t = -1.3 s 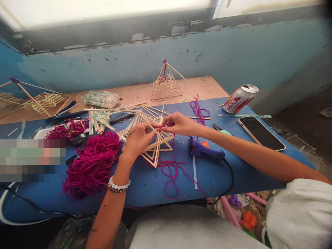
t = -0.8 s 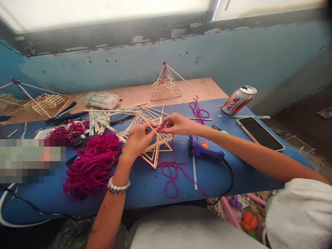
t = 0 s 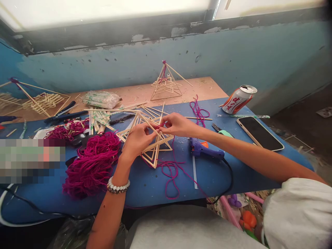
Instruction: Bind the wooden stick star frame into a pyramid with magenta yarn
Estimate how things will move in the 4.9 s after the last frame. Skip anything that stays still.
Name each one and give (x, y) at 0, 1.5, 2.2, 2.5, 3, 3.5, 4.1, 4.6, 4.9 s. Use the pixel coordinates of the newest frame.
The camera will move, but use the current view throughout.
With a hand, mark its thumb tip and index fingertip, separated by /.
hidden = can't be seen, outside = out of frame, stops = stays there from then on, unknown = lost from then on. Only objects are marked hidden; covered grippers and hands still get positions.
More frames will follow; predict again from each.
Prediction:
left hand: (159, 130)/(159, 128) (159, 130)/(158, 130) (154, 126)/(154, 128) (153, 126)/(152, 133) (154, 131)/(155, 134) (152, 131)/(153, 136) (153, 130)/(153, 138) (156, 131)/(154, 139) (155, 131)/(156, 135)
right hand: (159, 130)/(162, 131) (164, 130)/(164, 130) (166, 132)/(165, 135) (166, 134)/(164, 135) (161, 133)/(160, 134) (164, 134)/(164, 137) (165, 134)/(162, 136) (160, 132)/(160, 134) (160, 133)/(162, 136)

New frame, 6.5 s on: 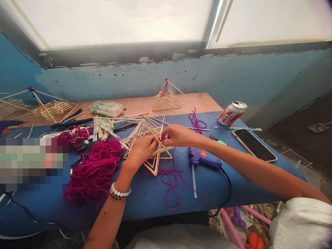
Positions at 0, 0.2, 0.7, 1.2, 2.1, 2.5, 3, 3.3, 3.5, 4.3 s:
left hand: (158, 138)/(159, 144) (158, 138)/(159, 144) (156, 136)/(154, 147) (155, 139)/(155, 148) (158, 137)/(158, 140) (160, 139)/(159, 139) stops
right hand: (164, 143)/(162, 142) (164, 141)/(162, 142) (164, 140)/(164, 143) (164, 141)/(162, 142) (163, 142)/(162, 142) (164, 142)/(163, 142) (159, 140)/(165, 141) (157, 139)/(169, 137) (160, 138)/(169, 137) (167, 135)/(167, 139)

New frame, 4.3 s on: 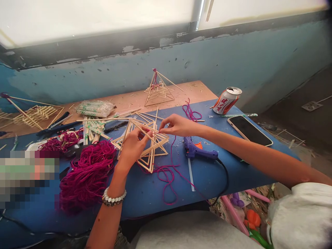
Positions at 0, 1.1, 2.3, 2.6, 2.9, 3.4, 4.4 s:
right hand: (159, 132)/(160, 135) (154, 138)/(155, 137) (157, 135)/(156, 134) (158, 135)/(157, 138) (156, 135)/(158, 138) (154, 135)/(158, 138) (158, 135)/(157, 137)

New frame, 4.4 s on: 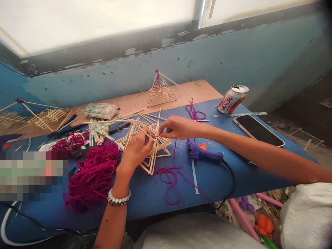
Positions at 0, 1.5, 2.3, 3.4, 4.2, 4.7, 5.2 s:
wooden stick star frame: (145, 144) (144, 144) (144, 144) (145, 145) (142, 149) (143, 147) (142, 152)
magenta yarn strand: (174, 164) (173, 163) (175, 163) (174, 163) (196, 146) (250, 202) (247, 188)
left hand: (152, 137)/(150, 140) (154, 138)/(153, 143) (153, 139)/(154, 141) (151, 139)/(152, 140) (136, 162)/(144, 151) (146, 170)/(145, 173) (129, 176)/(132, 184)
right hand: (161, 137)/(160, 138) (161, 139)/(169, 140) (159, 135)/(157, 133) (162, 139)/(167, 143) (193, 143)/(187, 138) (315, 230)/(271, 217) (322, 196)/(300, 197)

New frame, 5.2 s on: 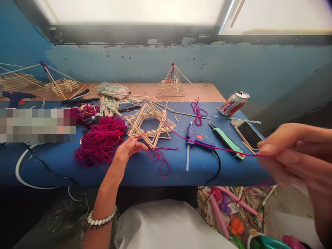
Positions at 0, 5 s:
magenta yarn strand: (228, 151) (182, 126)
left hand: (137, 139)/(137, 148) (150, 129)/(151, 117)
right hand: (273, 150)/(261, 154) (214, 71)/(217, 74)

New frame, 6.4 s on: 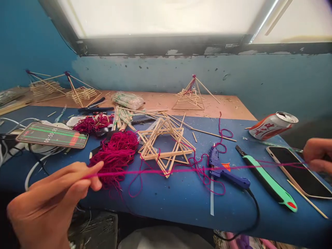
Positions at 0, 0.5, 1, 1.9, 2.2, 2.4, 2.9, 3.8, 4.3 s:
magenta yarn strand: hidden (193, 189) (196, 173) (198, 159) stops

